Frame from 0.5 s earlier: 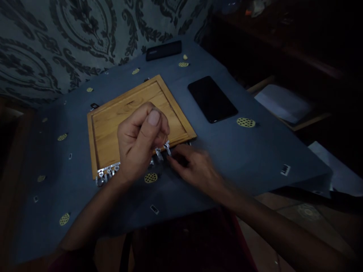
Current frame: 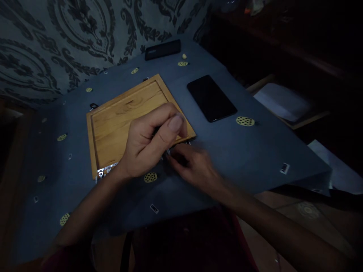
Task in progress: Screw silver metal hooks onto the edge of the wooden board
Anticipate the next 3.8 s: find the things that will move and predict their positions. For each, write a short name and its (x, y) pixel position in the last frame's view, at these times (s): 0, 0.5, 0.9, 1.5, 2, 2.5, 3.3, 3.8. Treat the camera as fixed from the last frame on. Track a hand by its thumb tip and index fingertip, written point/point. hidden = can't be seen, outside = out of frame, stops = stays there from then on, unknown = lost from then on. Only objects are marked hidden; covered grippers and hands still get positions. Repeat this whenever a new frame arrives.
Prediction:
left hand: (185, 118)/(186, 139) (192, 90)/(200, 109) (184, 88)/(193, 104) unknown

